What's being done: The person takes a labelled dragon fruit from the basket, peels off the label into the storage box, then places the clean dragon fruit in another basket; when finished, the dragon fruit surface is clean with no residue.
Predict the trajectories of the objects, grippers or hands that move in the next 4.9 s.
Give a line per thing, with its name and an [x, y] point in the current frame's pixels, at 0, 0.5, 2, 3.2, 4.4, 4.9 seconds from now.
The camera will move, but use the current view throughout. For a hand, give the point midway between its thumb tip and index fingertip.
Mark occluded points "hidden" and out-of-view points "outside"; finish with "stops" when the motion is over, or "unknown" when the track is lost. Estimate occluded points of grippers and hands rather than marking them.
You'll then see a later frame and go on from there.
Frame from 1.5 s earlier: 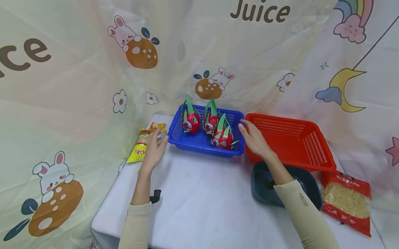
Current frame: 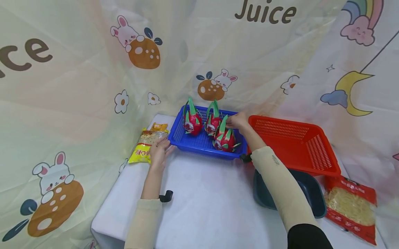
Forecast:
pink dragon fruit with green leaves: [224, 138] [224, 137] [224, 137] [230, 172] [229, 179] [229, 179]
red and white sticker label: [218, 145] [218, 144] [219, 149] [226, 185] [226, 190] [226, 190]
left hand: [167, 138] [167, 139] [167, 139] [168, 139] [184, 150] [215, 163]
right hand: [228, 120] [227, 120] [233, 114] [238, 152] [241, 156] [245, 170]

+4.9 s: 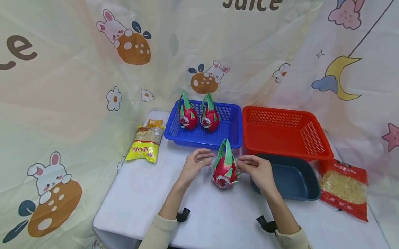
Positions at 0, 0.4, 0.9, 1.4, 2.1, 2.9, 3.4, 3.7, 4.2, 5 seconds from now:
red and white sticker label: [222, 181] [224, 182] [227, 184] [226, 185] [225, 186] [231, 186] [233, 186] [235, 187] [236, 186] [247, 172]
left hand: [211, 155] [217, 158] [218, 158] [220, 159] [219, 159] [224, 161] stops
right hand: [240, 161] [236, 178] [237, 181] [235, 182] [232, 182] [238, 181] [238, 182] [240, 182] [241, 180] [255, 165]

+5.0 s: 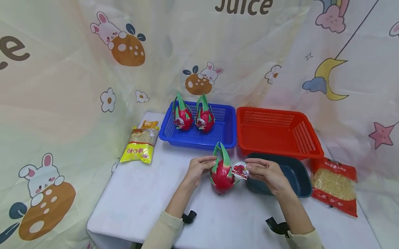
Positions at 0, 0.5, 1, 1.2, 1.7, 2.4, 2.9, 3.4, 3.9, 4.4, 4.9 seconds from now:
pink dragon fruit with green leaves: [222, 175] [223, 175] [223, 175] [222, 175] [222, 175] [223, 175] [223, 176] [223, 176] [223, 176] [224, 177] [230, 169]
red and white sticker label: [240, 170] [255, 160] [256, 165] [256, 167] [256, 171] stops
right hand: [249, 164] [264, 155] [263, 159] [263, 162] [263, 167] [266, 164] [255, 159] [236, 154] [231, 157] [232, 160] [241, 152]

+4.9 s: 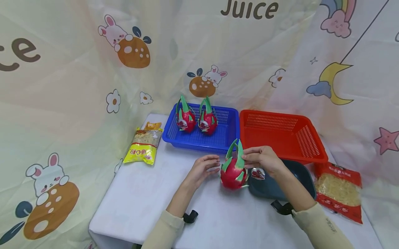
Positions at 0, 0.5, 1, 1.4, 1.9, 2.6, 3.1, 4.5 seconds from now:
pink dragon fruit with green leaves: [234, 172] [247, 157] [258, 143] [260, 131] [260, 125] [258, 121] [254, 122] [238, 118]
left hand: [219, 159] [225, 156] [239, 154] [244, 151] [246, 148] [245, 148] [245, 148] [215, 151]
right hand: [244, 155] [259, 140] [271, 122] [274, 113] [272, 110] [264, 110] [262, 114] [229, 105]

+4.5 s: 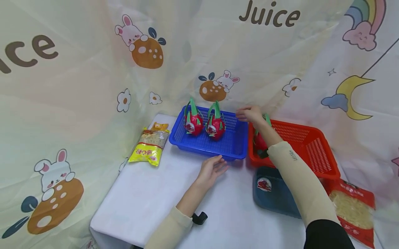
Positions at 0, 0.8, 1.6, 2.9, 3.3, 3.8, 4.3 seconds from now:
pink dragon fruit with green leaves: [215, 126] [215, 126] [216, 128] [229, 140] [228, 153] [224, 172] [223, 178]
red and white sticker label: [211, 131] [211, 131] [211, 133] [226, 146] [226, 161] [222, 181] [222, 186]
left hand: [223, 157] [195, 149] stops
right hand: [240, 110] [224, 110] [223, 112] [241, 118] [239, 132] [234, 150] [232, 158]

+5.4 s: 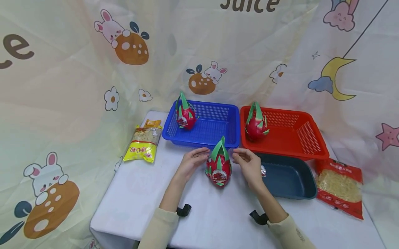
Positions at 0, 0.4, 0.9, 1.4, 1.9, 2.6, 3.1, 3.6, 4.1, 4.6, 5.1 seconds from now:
red and white sticker label: [219, 177] [219, 177] [219, 177] [220, 176] [223, 173] [232, 171] [250, 166] [267, 166] [274, 165] [274, 170] [273, 172]
right hand: [235, 153] [229, 167] [226, 173] [228, 174] [231, 169] [241, 168] [259, 164] [274, 164] [280, 163] [281, 167] [284, 167]

